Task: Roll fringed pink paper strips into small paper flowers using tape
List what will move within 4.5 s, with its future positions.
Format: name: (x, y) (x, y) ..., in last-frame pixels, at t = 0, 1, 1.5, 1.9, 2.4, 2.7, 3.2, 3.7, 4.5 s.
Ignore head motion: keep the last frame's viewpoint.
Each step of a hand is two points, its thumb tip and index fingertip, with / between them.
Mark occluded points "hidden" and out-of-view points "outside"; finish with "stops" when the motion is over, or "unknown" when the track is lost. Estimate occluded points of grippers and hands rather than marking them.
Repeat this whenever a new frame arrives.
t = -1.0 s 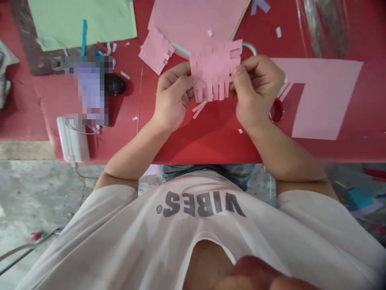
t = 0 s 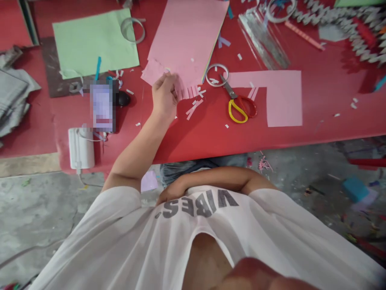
fringed pink paper piece: (188, 82) (188, 82) (187, 76) (193, 79) (197, 78) (198, 77) (196, 78) (182, 72) (207, 103)
thin white tape roll: (217, 75) (217, 75) (217, 75) (217, 75) (217, 75) (217, 75) (217, 75) (217, 75) (222, 62)
left hand: (162, 66)/(174, 84) (176, 72)/(177, 82) (175, 71)/(178, 80) (180, 76)/(184, 84) (186, 80)/(190, 86) (195, 88)/(194, 84) (195, 88)/(194, 83) (181, 79)/(180, 76) (204, 108)/(206, 107)

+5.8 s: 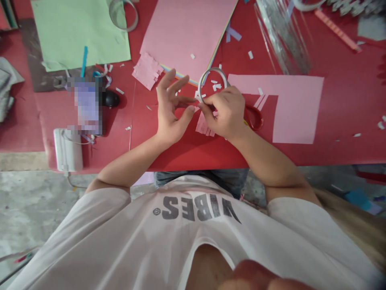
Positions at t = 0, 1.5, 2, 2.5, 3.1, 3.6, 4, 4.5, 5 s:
thin white tape roll: (213, 87) (224, 82) stops
left hand: (196, 107)/(191, 80) (171, 96)/(206, 95) (181, 114)/(210, 98) (186, 116)/(213, 99) (185, 117)/(212, 99) (188, 121)/(213, 98) (186, 120)/(213, 98) (183, 122)/(212, 93) (166, 101)/(211, 87)
right hand: (201, 107)/(203, 107) (205, 111)/(213, 110) (208, 109)/(214, 110) (211, 105)/(214, 108) (211, 106)/(215, 110) (213, 103)/(214, 112) (212, 103)/(211, 110) (213, 104)/(222, 111) (211, 105)/(220, 110)

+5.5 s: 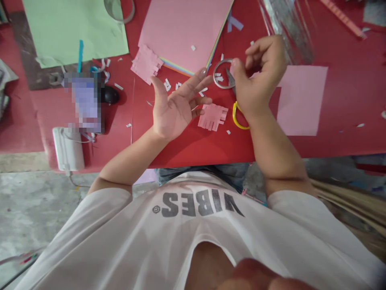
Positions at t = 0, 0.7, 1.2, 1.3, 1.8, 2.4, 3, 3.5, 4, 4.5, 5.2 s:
left hand: (157, 68)/(209, 72) (161, 70)/(210, 74) (164, 71)/(213, 75) (166, 71)/(216, 77) (171, 71)/(218, 88) (156, 63)/(214, 96) (161, 70)/(219, 97) (160, 66)/(210, 80) (172, 73)/(218, 91) (165, 72)/(219, 91) (182, 78)/(205, 71)
right hand: (239, 63)/(246, 55) (221, 77)/(228, 68) (227, 71)/(230, 72) (219, 84)/(221, 83) (212, 90)/(206, 91) (212, 92)/(212, 92) (210, 94)/(208, 99) (222, 83)/(219, 86) (221, 89)/(220, 88) (221, 93)/(218, 91) (220, 89)/(217, 75)

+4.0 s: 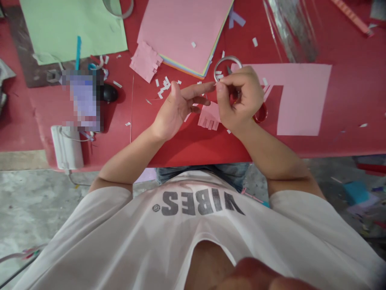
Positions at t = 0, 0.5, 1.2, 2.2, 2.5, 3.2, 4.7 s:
fringed pink paper piece: (210, 115) (210, 115) (210, 115) (210, 111) (209, 105) (207, 102) (204, 108)
left hand: (170, 70)/(218, 89) (163, 69)/(219, 89) (181, 76)/(205, 69) (209, 112)/(208, 84) (190, 81)/(192, 84) (191, 84)/(189, 81) (200, 99)/(197, 70)
right hand: (222, 87)/(220, 86) (221, 91)/(218, 89) (221, 88)/(218, 72) (208, 107)/(208, 75) (212, 100)/(220, 56) (214, 95)/(222, 54) (224, 79)/(218, 78)

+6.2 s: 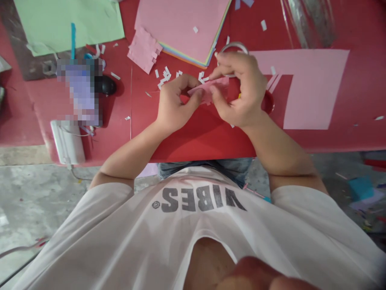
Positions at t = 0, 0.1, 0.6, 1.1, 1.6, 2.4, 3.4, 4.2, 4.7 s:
fringed pink paper piece: (209, 89) (209, 88) (202, 88) (201, 87) (197, 88) (197, 90) (197, 90) (195, 96) (195, 96)
right hand: (218, 93)/(222, 59) (215, 93)/(222, 58) (209, 101)/(210, 87) (212, 102)/(212, 78) (206, 101)/(203, 90) (206, 99)/(204, 92) (206, 100)/(203, 93) (203, 102)/(207, 98) (204, 99)/(208, 95)

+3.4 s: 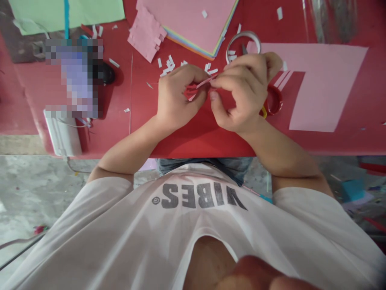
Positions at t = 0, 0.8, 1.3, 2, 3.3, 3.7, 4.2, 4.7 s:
right hand: (212, 94)/(209, 87) (209, 97)/(214, 92) (210, 93)/(215, 89) (212, 88)/(218, 84) (212, 84)/(213, 84) (211, 89)/(214, 86) (212, 93)/(215, 89) (211, 94)/(214, 89)

